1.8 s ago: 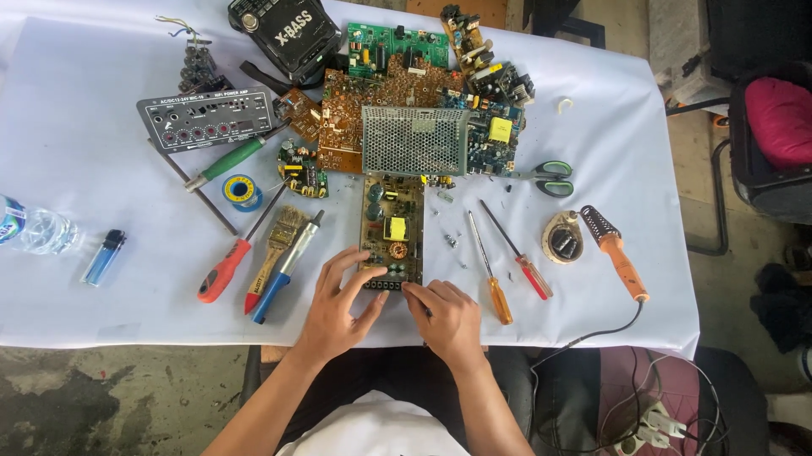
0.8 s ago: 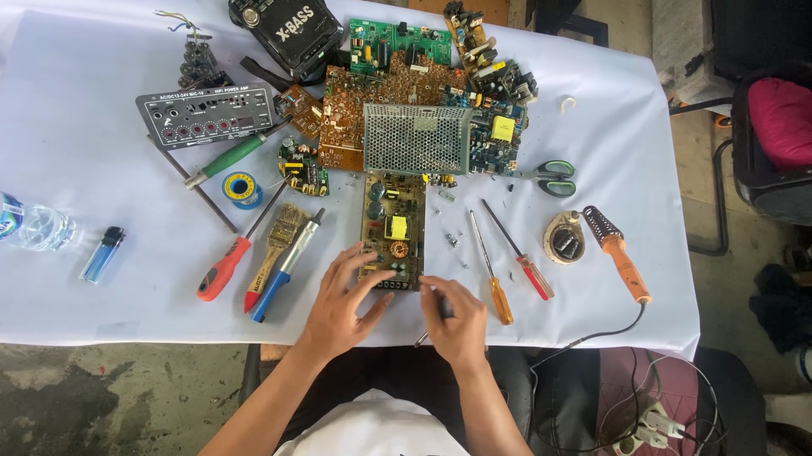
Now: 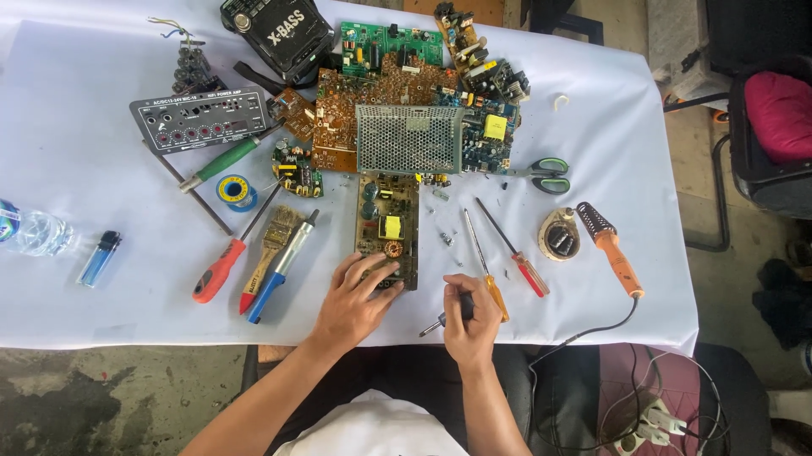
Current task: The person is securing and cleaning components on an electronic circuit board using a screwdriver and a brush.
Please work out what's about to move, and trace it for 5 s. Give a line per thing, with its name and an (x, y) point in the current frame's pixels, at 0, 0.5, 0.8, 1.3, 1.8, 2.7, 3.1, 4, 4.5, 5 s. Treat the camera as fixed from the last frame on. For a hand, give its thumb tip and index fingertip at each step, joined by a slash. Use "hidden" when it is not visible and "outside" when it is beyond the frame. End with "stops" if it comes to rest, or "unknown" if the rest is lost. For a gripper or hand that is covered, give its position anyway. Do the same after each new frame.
stubby gray-blue screwdriver: (463, 307) (460, 308) (462, 313) (440, 325) (438, 323) (436, 304) (434, 300) stops
left hand: (399, 289)/(400, 288) (400, 292)/(398, 291) (399, 299)/(399, 296) (395, 301)/(399, 301) (394, 302)/(398, 298) (384, 292)/(393, 291) (358, 268)/(363, 256) (355, 256)/(361, 252) (355, 257)/(362, 254) (259, 251)/(257, 240)
right hand: (456, 289)/(443, 281) (457, 302)/(454, 280) (456, 309)/(480, 289) (434, 324)/(445, 312) (432, 321)/(442, 311) (427, 297)/(436, 287) (424, 293)/(433, 283) (421, 287)/(431, 275) stops

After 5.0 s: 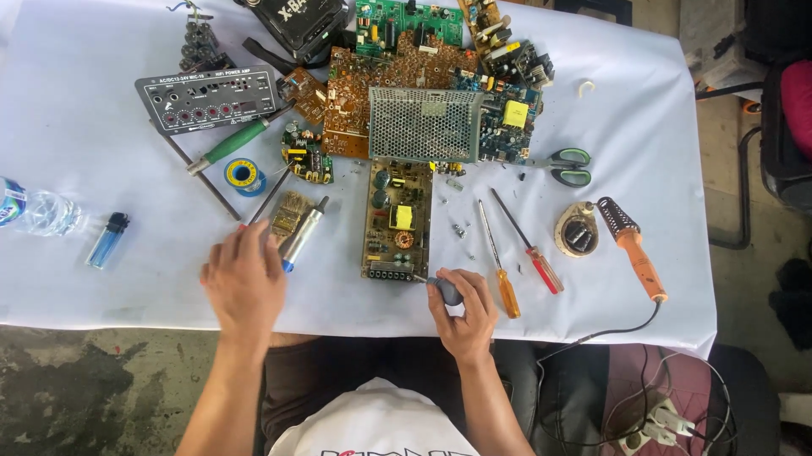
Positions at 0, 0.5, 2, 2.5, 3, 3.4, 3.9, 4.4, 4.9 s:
stubby gray-blue screwdriver: (445, 290) (446, 294) (467, 284) (449, 288) (439, 289) (437, 288) (440, 289) (439, 286) (433, 279)
wooden paintbrush with red tip: (285, 222) (286, 229) (356, 291) (351, 273) (342, 256) stops
left hand: (267, 238)/(265, 227) (282, 249)/(271, 245) (359, 316)/(368, 295) (359, 267)/(370, 277) (347, 262)/(355, 277) stops
right hand: (434, 280)/(444, 268) (436, 281)/(446, 269) (462, 283)/(482, 271) (442, 286)/(457, 271) (429, 288)/(441, 270) (427, 287)/(439, 270) (430, 289)/(444, 270) (428, 285)/(443, 268) (426, 294)/(434, 269)

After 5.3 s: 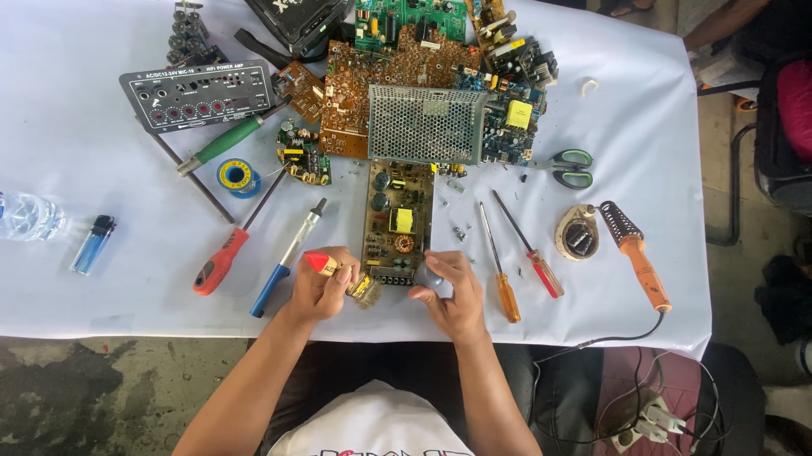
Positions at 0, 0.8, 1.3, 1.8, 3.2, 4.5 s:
right hand: (410, 292)/(429, 259) (434, 292)/(418, 265) (443, 294)/(434, 271) (424, 287)/(436, 276) (429, 289)/(424, 277) (429, 291)/(432, 277)

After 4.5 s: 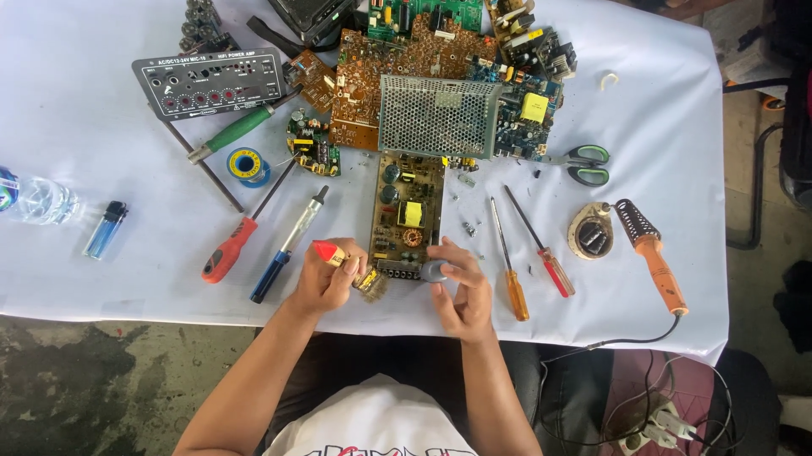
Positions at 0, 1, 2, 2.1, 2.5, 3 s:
left hand: (358, 261)/(365, 277) (359, 260)/(366, 277) (373, 266)/(375, 269) (357, 261)/(362, 271) (363, 250)/(370, 264) (360, 246)/(370, 261)
right hand: (435, 284)/(439, 270) (434, 282)/(441, 269) (447, 284)/(427, 258) (430, 288)/(436, 264) (439, 292)/(426, 266) (447, 287)/(427, 257)

